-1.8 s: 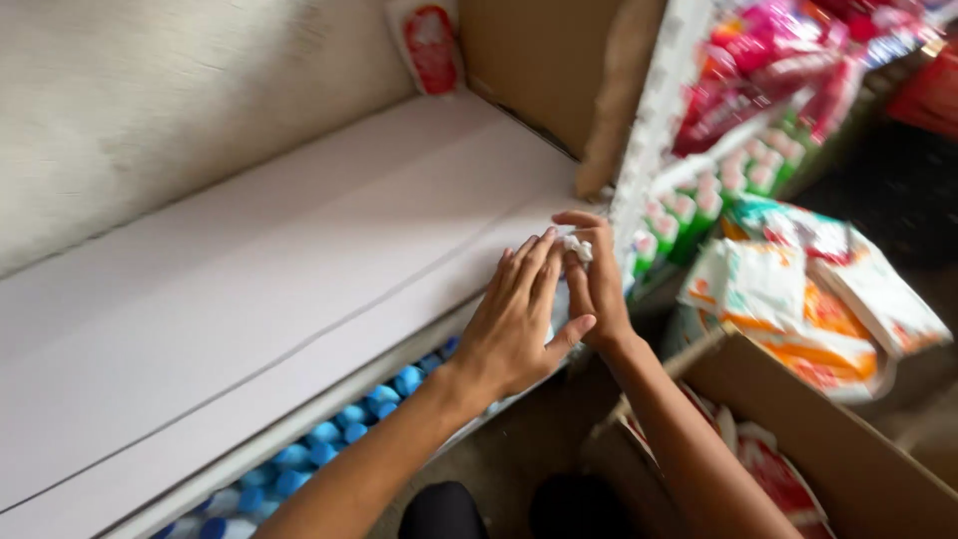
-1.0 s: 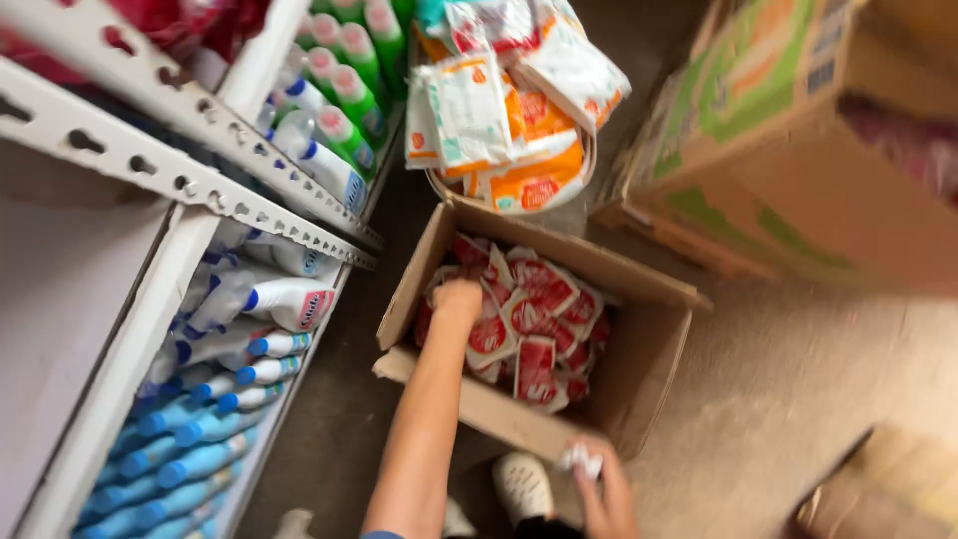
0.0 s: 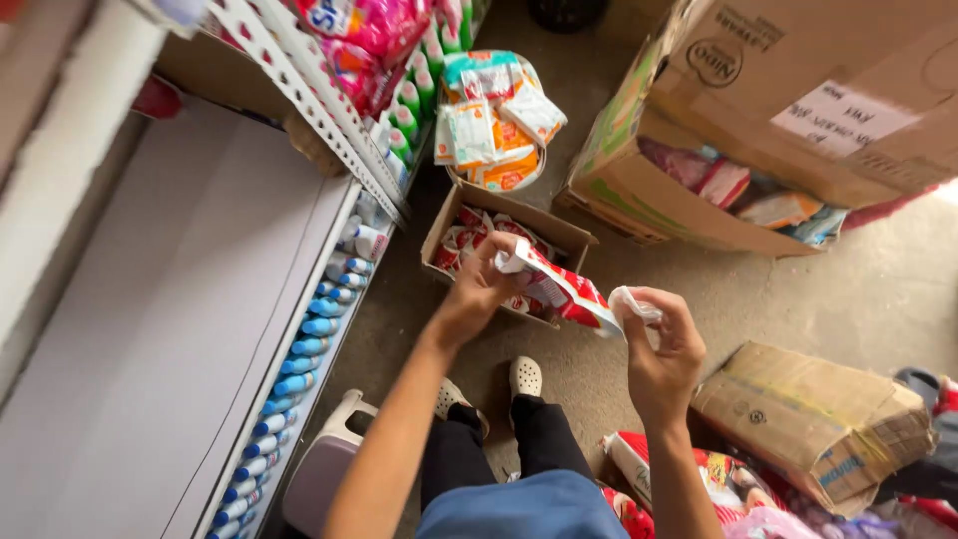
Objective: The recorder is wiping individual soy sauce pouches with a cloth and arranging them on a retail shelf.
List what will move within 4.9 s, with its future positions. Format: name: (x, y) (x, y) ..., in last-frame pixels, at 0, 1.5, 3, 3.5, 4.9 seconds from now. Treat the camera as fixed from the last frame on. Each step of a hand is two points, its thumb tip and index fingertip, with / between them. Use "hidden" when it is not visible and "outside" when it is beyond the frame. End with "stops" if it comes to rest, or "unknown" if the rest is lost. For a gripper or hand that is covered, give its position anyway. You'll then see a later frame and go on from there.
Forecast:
red and white soy sauce pouch: (563, 287) (547, 436) (617, 467) (586, 429) (576, 388)
small white cloth: (635, 310) hidden hidden (616, 475) (615, 468)
left hand: (540, 281)/(519, 270) (509, 433)/(514, 345) (591, 457)/(589, 359) (521, 417)/(600, 344) (516, 376)/(582, 332)
right hand: (617, 305)/(626, 294) outside/(531, 391) (652, 532)/(645, 364) outside/(600, 467) outside/(593, 467)

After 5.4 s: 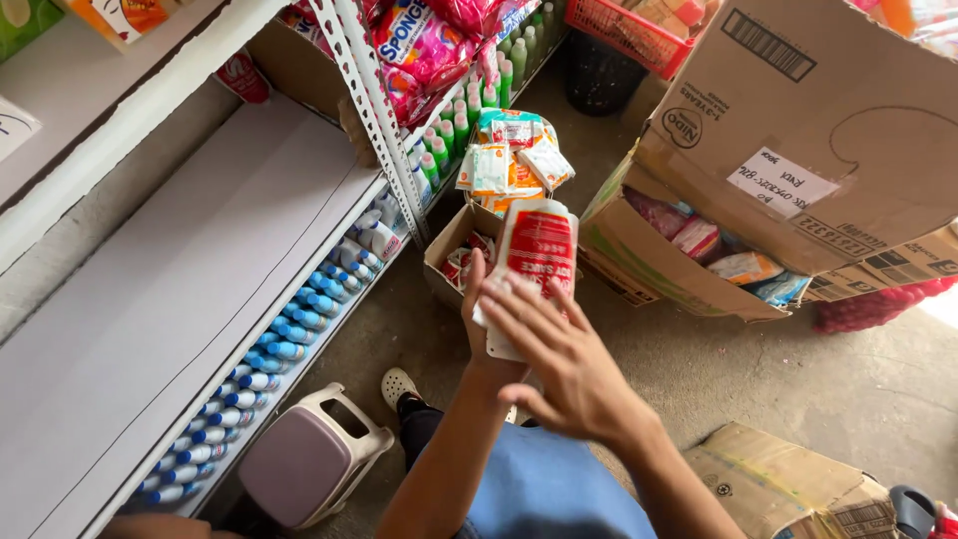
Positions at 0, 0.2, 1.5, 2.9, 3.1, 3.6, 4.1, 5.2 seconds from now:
red and white soy sauce pouch: (533, 273) (515, 283) (478, 258) (504, 296) (509, 275) (514, 263) (488, 269) (479, 267)
small white cloth: (495, 299) (491, 340) (498, 312) (512, 232) (478, 278) (459, 275) (460, 329) (502, 324)
left hand: (479, 254)/(533, 239) (453, 263)/(524, 244) (420, 228)/(451, 202) (451, 247)/(497, 219) (460, 267)/(496, 238) (452, 249)/(483, 228) (430, 265)/(452, 217) (412, 234)/(472, 201)
right hand: (497, 400)/(486, 299) (496, 424)/(479, 332) (496, 404)/(488, 308) (501, 338)/(496, 231) (480, 388)/(462, 292) (464, 366)/(454, 269) (469, 401)/(458, 319) (513, 403)/(496, 321)

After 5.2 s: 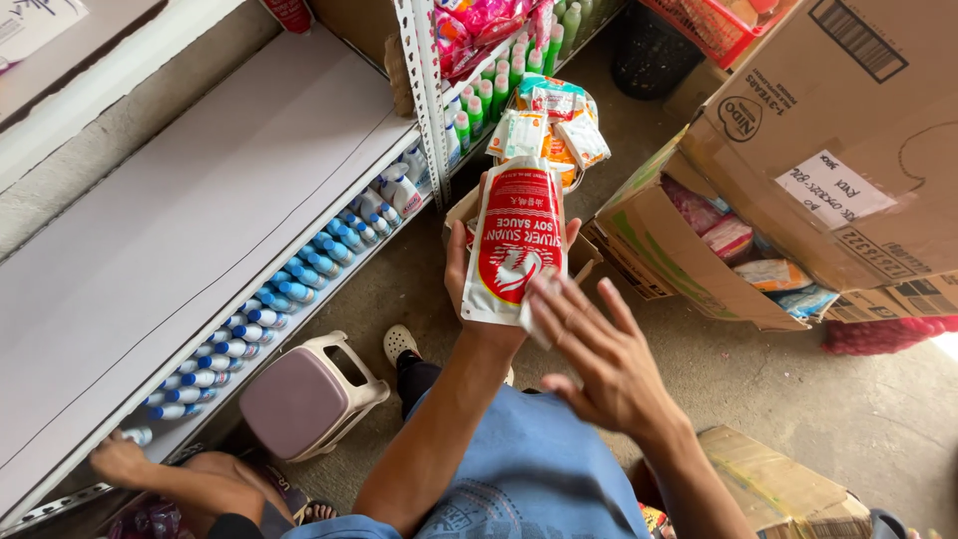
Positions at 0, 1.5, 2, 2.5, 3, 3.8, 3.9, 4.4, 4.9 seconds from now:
red and white soy sauce pouch: (516, 244) (552, 253) (556, 281) (539, 274) (536, 273) (539, 274) (541, 276) (544, 252) (587, 265)
small white cloth: (537, 307) (526, 274) (562, 206) (560, 224) (562, 242) (593, 233) (583, 242) (540, 296) (564, 342)
left hand: (453, 200)/(519, 174) (493, 225)/(575, 214) (506, 242)/(554, 215) (484, 231)/(541, 208) (477, 227)/(543, 212) (477, 237)/(539, 226) (477, 231)/(541, 214) (489, 229)/(541, 204) (539, 211)/(628, 227)
right hand: (539, 390)/(530, 303) (534, 396)/(510, 279) (552, 290)/(561, 188) (555, 321)/(549, 222) (565, 340)/(555, 242) (569, 341)/(579, 237) (582, 323)/(590, 223) (550, 400)/(533, 299) (580, 427)/(552, 332)

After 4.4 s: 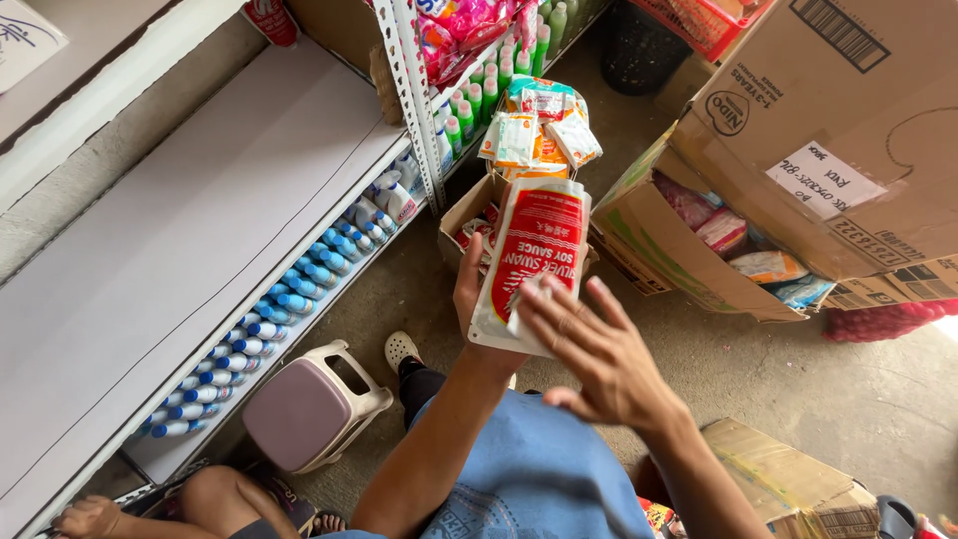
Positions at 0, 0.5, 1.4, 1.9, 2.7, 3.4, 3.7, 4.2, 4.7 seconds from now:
red and white soy sauce pouch: (533, 262) (576, 274) (527, 282) (521, 260) (518, 264) (532, 283) (521, 285) (533, 332) (532, 303)
small white cloth: (530, 307) (555, 353) (487, 285) (480, 310) (525, 346) (505, 336) (531, 369) (577, 249) (626, 221)
left hand: (477, 241)/(528, 214) (526, 221)/(616, 235) (482, 258)/(540, 233) (450, 246)/(511, 216) (441, 228)/(508, 203) (467, 257)/(557, 242) (446, 253)/(536, 233) (478, 274)/(532, 241) (453, 277)/(528, 243)
right hand: (543, 412)/(523, 310) (573, 439)/(543, 343) (501, 375)/(482, 283) (502, 409)/(473, 311) (529, 450)/(517, 348) (493, 418)/(489, 349) (547, 389)/(521, 364) (561, 258)/(556, 235) (627, 223)/(611, 200)

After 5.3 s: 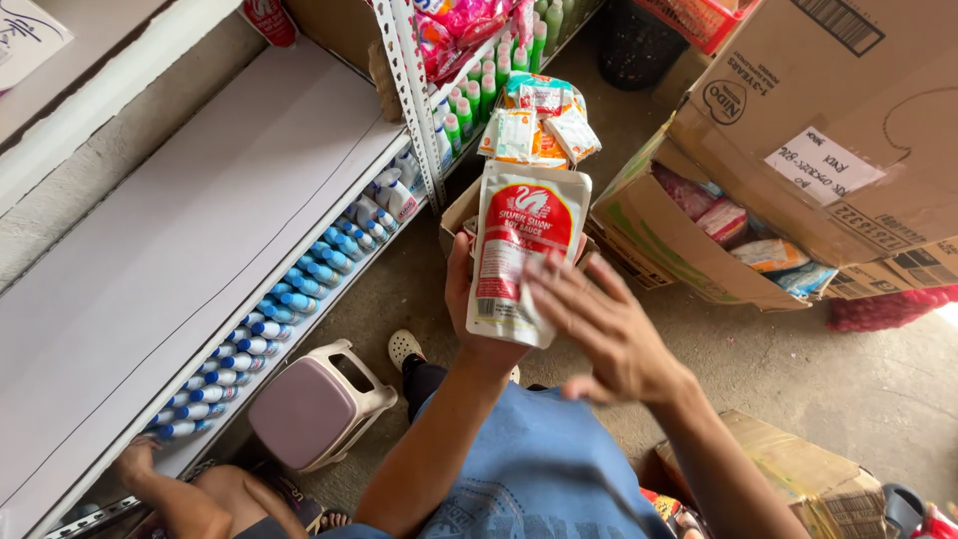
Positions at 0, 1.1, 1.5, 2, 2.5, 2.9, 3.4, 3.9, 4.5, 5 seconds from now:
red and white soy sauce pouch: (527, 255) (549, 246) (542, 251) (547, 247) (542, 246) (546, 272) (549, 278) (522, 273) (463, 277) (411, 283)
small white cloth: (536, 295) (522, 287) (494, 331) (508, 267) (500, 307) (519, 255) (520, 261) (516, 318) (441, 367) (379, 272)
left hand: (447, 226)/(537, 214) (483, 213)/(561, 207) (476, 223)/(533, 207) (479, 228)/(550, 218) (475, 233)/(562, 225) (486, 226)/(547, 215) (479, 243)/(543, 229) (460, 243)/(539, 225) (390, 269)/(473, 231) (354, 286)/(377, 248)
right hand: (561, 405)/(530, 289) (575, 408)/(509, 292) (518, 429)/(482, 324) (510, 364)/(500, 259) (507, 393)/(497, 323) (526, 325)/(511, 243) (528, 356)/(516, 256) (529, 423)/(504, 305) (472, 459)/(430, 364) (402, 358)/(379, 259)

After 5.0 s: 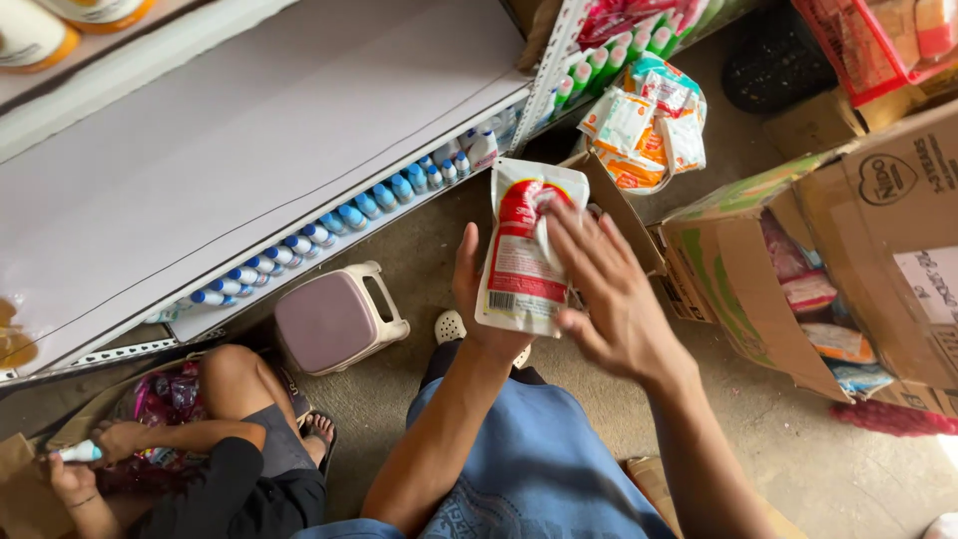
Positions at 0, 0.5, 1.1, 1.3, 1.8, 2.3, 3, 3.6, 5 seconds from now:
red and white soy sauce pouch: (528, 249) (480, 218) (470, 174) (459, 163) (437, 188) (504, 216) (524, 219) (514, 171) (460, 32)
small white cloth: (551, 234) (468, 152) (476, 210) (452, 191) (571, 147) (565, 142) (561, 108) (601, 118) (489, 60)
left hand: (467, 231)/(509, 201) (435, 195)/(466, 167) (445, 136)/(456, 136) (444, 139)/(434, 128) (435, 219)/(424, 110) (503, 267)/(516, 141) (512, 249)/(535, 136) (491, 208)/(516, 117) (439, 53)/(429, 4)
right hand: (556, 329)/(544, 218) (462, 230)/(471, 129) (482, 233)/(460, 219) (457, 194)/(433, 186) (581, 154)/(565, 148) (557, 158)/(552, 149) (601, 117)/(550, 130) (627, 141)/(601, 123) (459, 55)/(459, 55)

